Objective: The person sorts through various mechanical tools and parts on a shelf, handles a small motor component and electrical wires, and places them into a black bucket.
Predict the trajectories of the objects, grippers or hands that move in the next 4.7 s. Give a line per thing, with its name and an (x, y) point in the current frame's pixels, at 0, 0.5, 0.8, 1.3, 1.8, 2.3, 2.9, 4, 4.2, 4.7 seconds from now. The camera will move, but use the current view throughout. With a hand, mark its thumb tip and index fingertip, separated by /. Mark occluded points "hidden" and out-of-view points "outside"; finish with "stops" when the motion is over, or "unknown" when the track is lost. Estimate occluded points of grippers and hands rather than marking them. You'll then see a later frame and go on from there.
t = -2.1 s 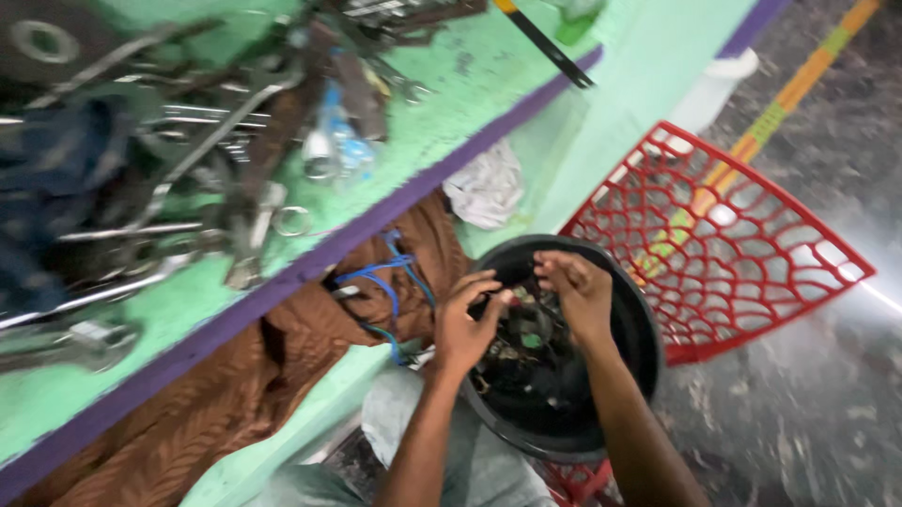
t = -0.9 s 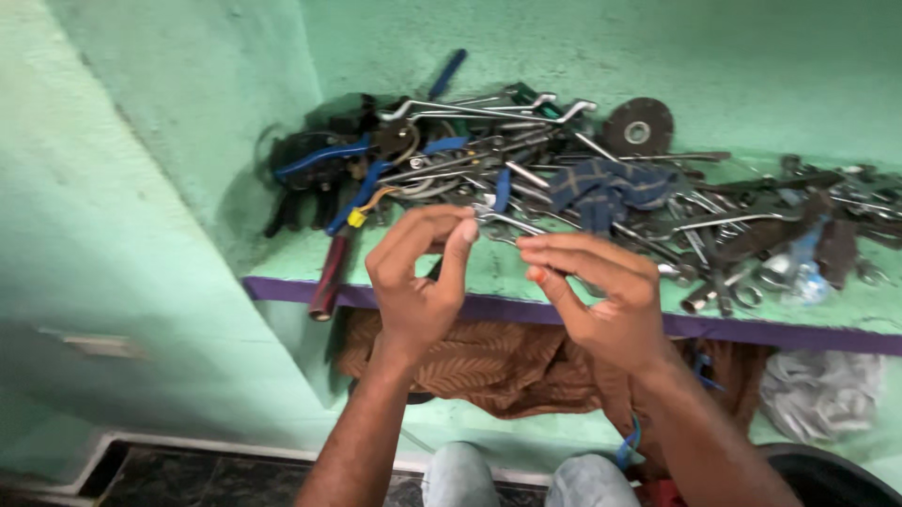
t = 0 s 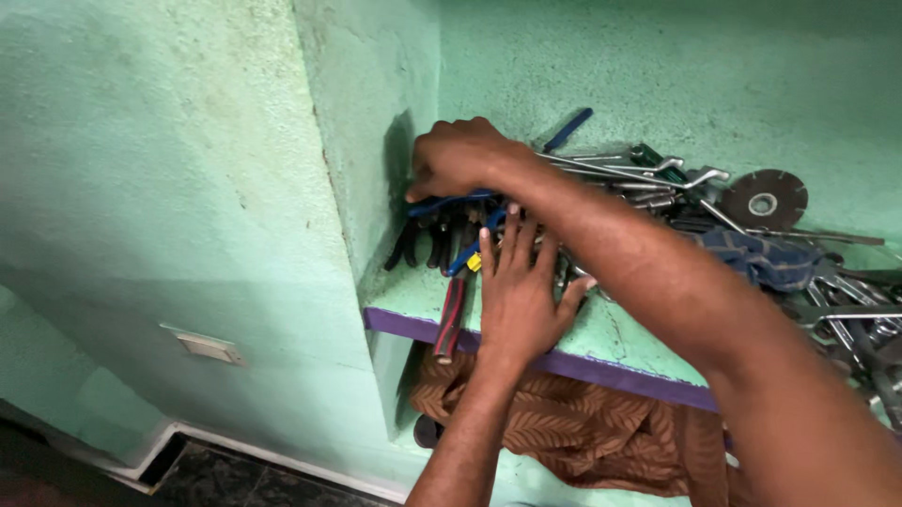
black ignition switch with cable: (423, 183) (459, 105) (513, 130) (643, 188) (742, 320) (846, 360) outside outside outside outside
left hand: (588, 282)/(550, 222) (590, 283)/(551, 220) (586, 280)/(545, 219) (607, 270)/(563, 217) (770, 313)/(744, 263) (802, 331)/(818, 308) (868, 457)/(843, 359) outside outside outside
right hand: (417, 201)/(432, 184) (507, 24)/(513, 28) (560, 26)/(561, 32) (703, 85)/(695, 103) (829, 255)/(823, 212) (789, 417)/(873, 350) (894, 495)/outside outside outside outside

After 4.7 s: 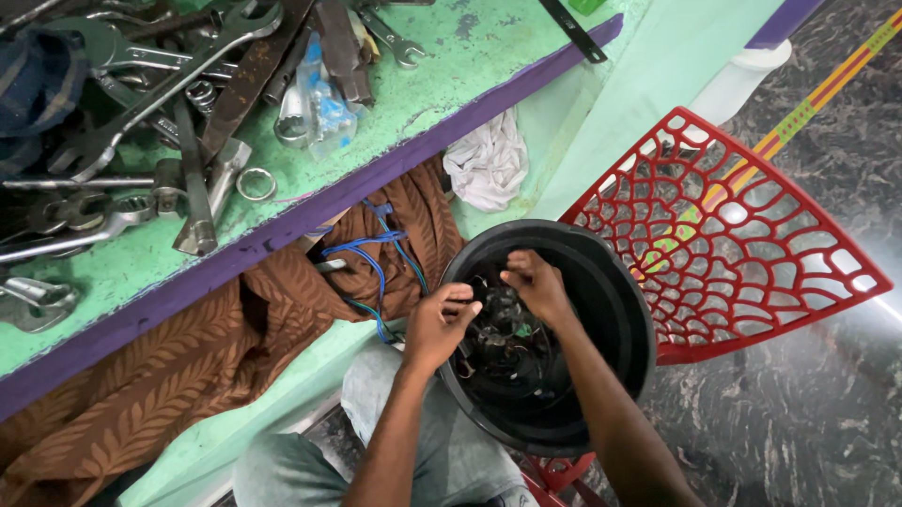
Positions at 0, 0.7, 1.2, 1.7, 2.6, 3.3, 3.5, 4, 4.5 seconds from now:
left hand: (478, 306)/(470, 290) (480, 310)/(476, 305) (458, 317)/(442, 268) outside outside outside outside outside outside
right hand: (504, 277)/(513, 259) (553, 260)/(550, 257) (474, 279)/(474, 268) (80, 378)/(62, 362) outside outside outside unknown

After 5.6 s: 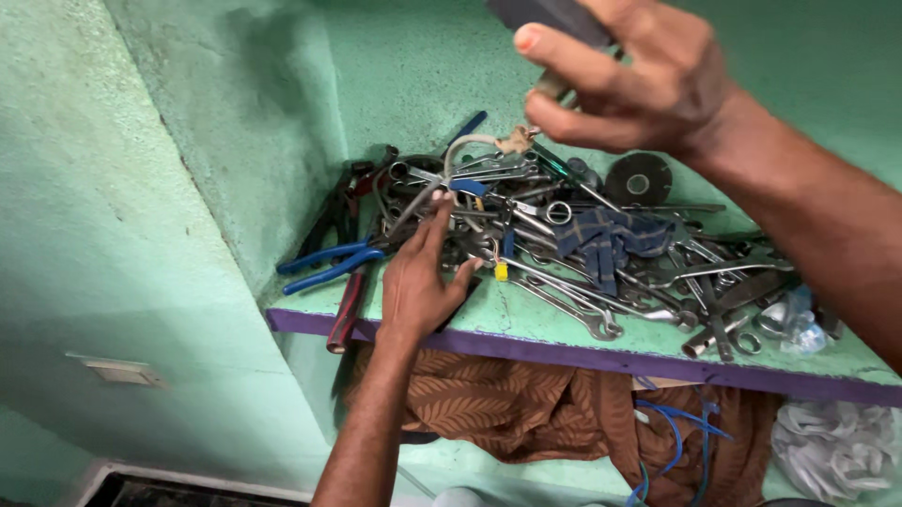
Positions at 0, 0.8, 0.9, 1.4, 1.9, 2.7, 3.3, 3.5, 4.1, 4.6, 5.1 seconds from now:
stator coil with white cable and yellow connector: hidden hidden hidden hidden hidden (541, 260) (668, 308) (702, 328) (786, 406) (860, 458) outside
dark grey rectangular electrical module: (552, 20) (308, 250) (322, 272) (417, 140) (460, 185) (618, 252) (770, 278) (812, 295) outside outside outside
left hand: (477, 266)/(444, 193) (493, 269)/(473, 222) (490, 269)/(472, 225) (477, 268)/(461, 239) (474, 300)/(461, 248) (458, 335)/(455, 322) (541, 287)/(605, 275) (689, 299)/(687, 274) (839, 435)/(835, 369) outside/(901, 445) outside
right hand: (552, 71)/(546, 91) (352, 312)/(346, 313) (360, 331)/(354, 331) (454, 202)/(456, 207) (478, 245)/(477, 232) (573, 281)/(643, 288) (726, 322)/(822, 299) (756, 339)/(864, 320) (890, 439)/outside outside outside

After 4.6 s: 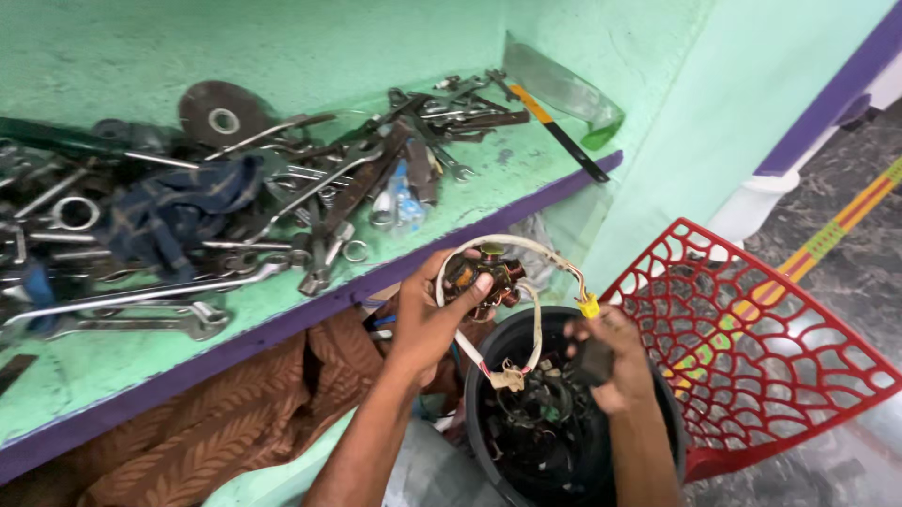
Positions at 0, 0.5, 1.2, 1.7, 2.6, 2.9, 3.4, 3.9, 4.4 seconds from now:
stator coil with white cable and yellow connector: (482, 277) (514, 310) (528, 325) (534, 318) (543, 309) (541, 326) (567, 348) (560, 344) (553, 350)
dark grey rectangular electrical module: (595, 358) (575, 372) (566, 370) (568, 360) (585, 370) (581, 374) (593, 388) (594, 379) (596, 371)
left hand: (488, 281)/(481, 258) (525, 320)/(522, 288) (499, 281)/(504, 271) (536, 305)/(543, 305) (538, 292)/(537, 288) (531, 297)/(532, 299) (558, 321)/(543, 334) (571, 342)/(553, 319) (550, 346)/(536, 335)
right hand: (595, 316)/(590, 321) (553, 335)/(538, 312) (543, 333)/(548, 317) (554, 322)/(568, 305) (567, 320)/(560, 301) (561, 338)/(557, 315) (590, 345)/(577, 342) (555, 356)/(561, 332) (607, 348)/(600, 336)

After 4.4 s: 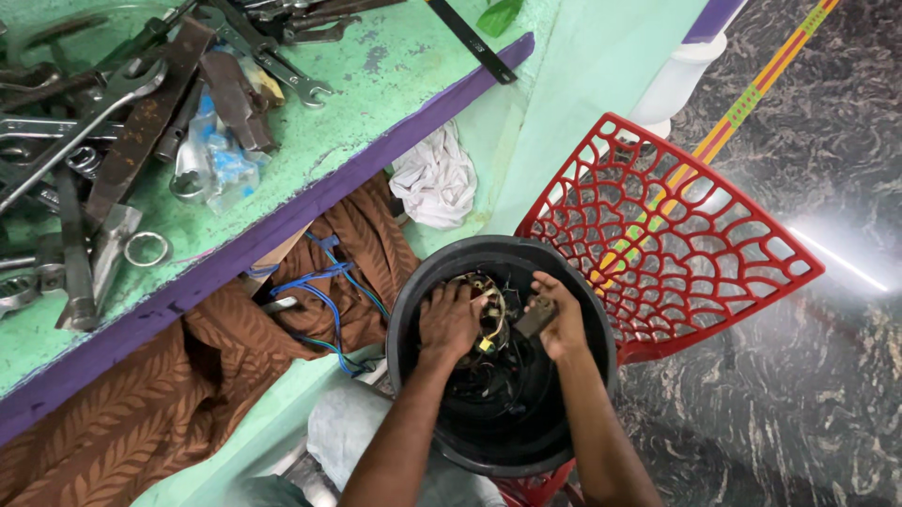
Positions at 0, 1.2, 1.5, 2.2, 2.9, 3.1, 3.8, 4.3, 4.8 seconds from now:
stator coil with white cable and yellow connector: (486, 304) (437, 339) stops
dark grey rectangular electrical module: (536, 317) (415, 312) (413, 314) (414, 314) hidden hidden hidden hidden hidden
left hand: (483, 299)/(467, 286) (400, 307)/(397, 285) (401, 308)/(400, 288) (403, 313)/(400, 296) (354, 357)/(337, 358) (166, 404)/(143, 408) outside outside outside
right hand: (546, 290)/(538, 276) (432, 306)/(424, 283) (436, 310)/(436, 290) (433, 322)/(443, 289) (415, 298)/(409, 285) (292, 292)/(283, 273) outside outside outside

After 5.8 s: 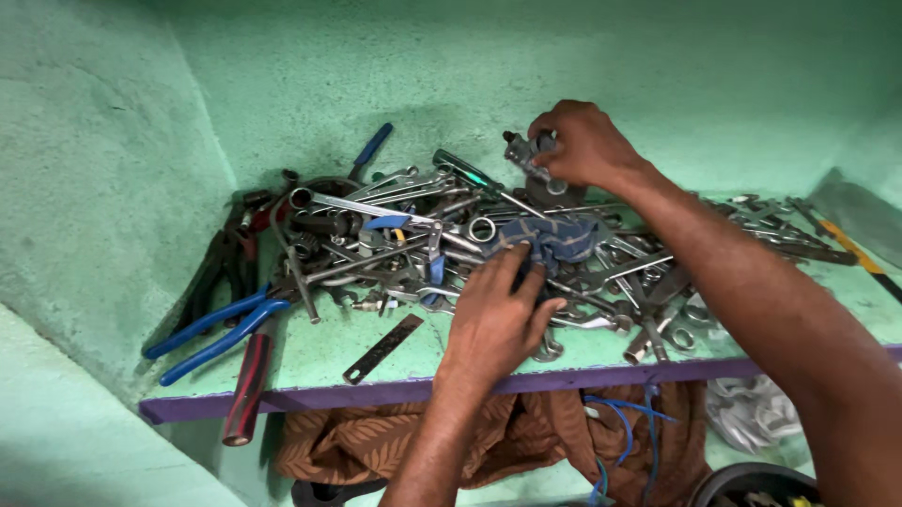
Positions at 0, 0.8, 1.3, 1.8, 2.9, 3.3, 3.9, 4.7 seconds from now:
small silver metal motor component: (537, 159) (721, 314) (807, 474) outside outside outside hidden hidden
left hand: (561, 306)/(536, 267) (673, 402)/(648, 342) outside/(794, 452) outside outside outside outside (790, 314)/(807, 283)
right hand: (538, 166)/(532, 135) (762, 334)/(755, 296) (869, 487)/(841, 454) outside outside outside outside (763, 307)/(786, 276)

